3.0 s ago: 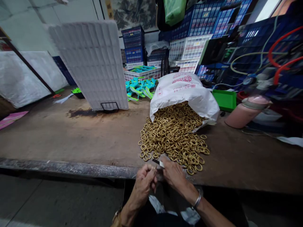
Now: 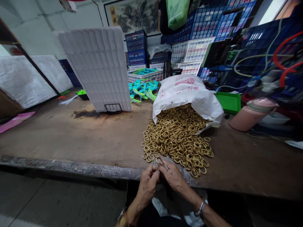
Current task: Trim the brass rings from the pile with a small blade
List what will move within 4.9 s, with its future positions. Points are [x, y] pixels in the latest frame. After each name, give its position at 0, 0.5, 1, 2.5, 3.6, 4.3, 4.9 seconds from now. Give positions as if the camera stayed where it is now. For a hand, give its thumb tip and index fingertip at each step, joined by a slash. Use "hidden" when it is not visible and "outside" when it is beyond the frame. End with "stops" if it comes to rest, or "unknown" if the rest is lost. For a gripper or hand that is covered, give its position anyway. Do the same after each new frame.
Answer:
small blade with white-wrapped handle: [164, 165] [165, 163] [168, 164] [197, 173] [179, 162] [179, 160] [171, 166]
brass ring: hidden hidden hidden [189, 172] [169, 163] [168, 161] [165, 163]
left hand: [161, 170]/[161, 176] [160, 169]/[160, 176] [158, 165]/[158, 172] [158, 168]/[158, 177] [170, 165]/[170, 169] [168, 159]/[167, 166] [170, 163]/[169, 171]
right hand: [160, 165]/[160, 170] [160, 163]/[161, 171] [162, 161]/[161, 168] [199, 174]/[196, 171] [171, 159]/[171, 161] [175, 159]/[174, 164] [180, 169]/[173, 165]

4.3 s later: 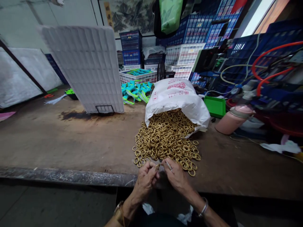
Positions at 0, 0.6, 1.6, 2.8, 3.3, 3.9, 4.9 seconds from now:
small blade with white-wrapped handle: [168, 165] [161, 170] [195, 166] [165, 166] [165, 167] [157, 173] [194, 172]
handful of brass rings: hidden hidden [156, 187] hidden hidden hidden [150, 181]
left hand: [157, 166]/[157, 171] [159, 169]/[158, 177] [162, 171]/[161, 178] [155, 168]/[154, 173] [154, 170]/[152, 174] [153, 169]/[151, 172] [154, 169]/[156, 171]
right hand: [164, 164]/[163, 169] [169, 173]/[163, 170] [197, 168]/[194, 168] [157, 166]/[160, 173] [160, 168]/[160, 173] [163, 176]/[157, 174] [194, 174]/[193, 174]

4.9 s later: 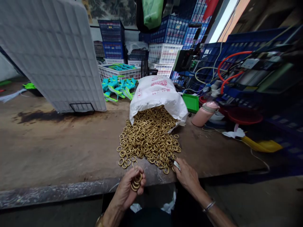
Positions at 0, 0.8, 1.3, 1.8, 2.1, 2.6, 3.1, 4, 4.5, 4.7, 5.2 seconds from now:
small blade with white-wrapped handle: [176, 164] [148, 162] [152, 163] [147, 165] [151, 167] [144, 172] [182, 153] [155, 165] [148, 165] [151, 164] [146, 166]
handful of brass rings: [136, 182] hidden hidden hidden hidden hidden [137, 188] hidden hidden hidden hidden
brass ring: hidden [143, 172] [141, 170] [140, 171] [141, 169] [136, 172] hidden hidden hidden hidden hidden
brass ring: hidden hidden hidden hidden hidden hidden hidden [148, 172] [143, 175] [141, 172] [139, 173]
left hand: [140, 169]/[142, 170] [142, 171]/[145, 166] [139, 171]/[142, 173] [140, 170]/[141, 178] [140, 169]/[139, 175] [139, 171]/[138, 177] [141, 173]/[143, 178] [141, 170]/[141, 166] [141, 176]/[145, 175] [139, 173]/[142, 176] [141, 173]/[141, 180]
right hand: [176, 166]/[175, 166] [141, 169]/[143, 169] [144, 163]/[146, 168] [141, 167]/[142, 173] [147, 167]/[147, 172] [151, 176]/[144, 171] [181, 154]/[180, 154] [149, 168]/[150, 171] [143, 176]/[143, 173] [144, 167]/[144, 172] [141, 169]/[141, 175]

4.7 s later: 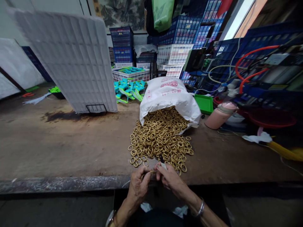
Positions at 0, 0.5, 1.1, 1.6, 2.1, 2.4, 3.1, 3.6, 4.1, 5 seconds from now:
small blade with white-wrapped handle: [163, 164] [157, 166] [154, 173] [163, 162] [154, 168] [145, 165] [158, 159] [154, 164] [153, 165] [150, 174]
handful of brass rings: hidden hidden hidden [139, 179] [120, 173] [120, 175] [135, 180] [141, 178] hidden hidden
brass ring: [152, 172] [150, 172] [146, 171] [145, 166] hidden hidden hidden hidden hidden hidden
brass ring: hidden hidden hidden hidden hidden hidden [150, 161] [145, 168] [146, 170] [140, 177]
left hand: [151, 172]/[154, 175] [153, 172]/[153, 179] [152, 170]/[150, 175] [142, 168]/[143, 172] [121, 162]/[123, 165] [121, 163]/[125, 160] [139, 165]/[138, 167] [143, 167]/[144, 169] [146, 168]/[147, 172] [147, 172]/[145, 178]
right hand: [155, 166]/[156, 172] [153, 169]/[152, 174] [159, 178]/[153, 175] [167, 166]/[163, 164] [158, 170]/[153, 169] [149, 166]/[145, 161] [152, 159]/[154, 165] [146, 165]/[148, 170] [148, 165]/[150, 172] [158, 179]/[151, 177]

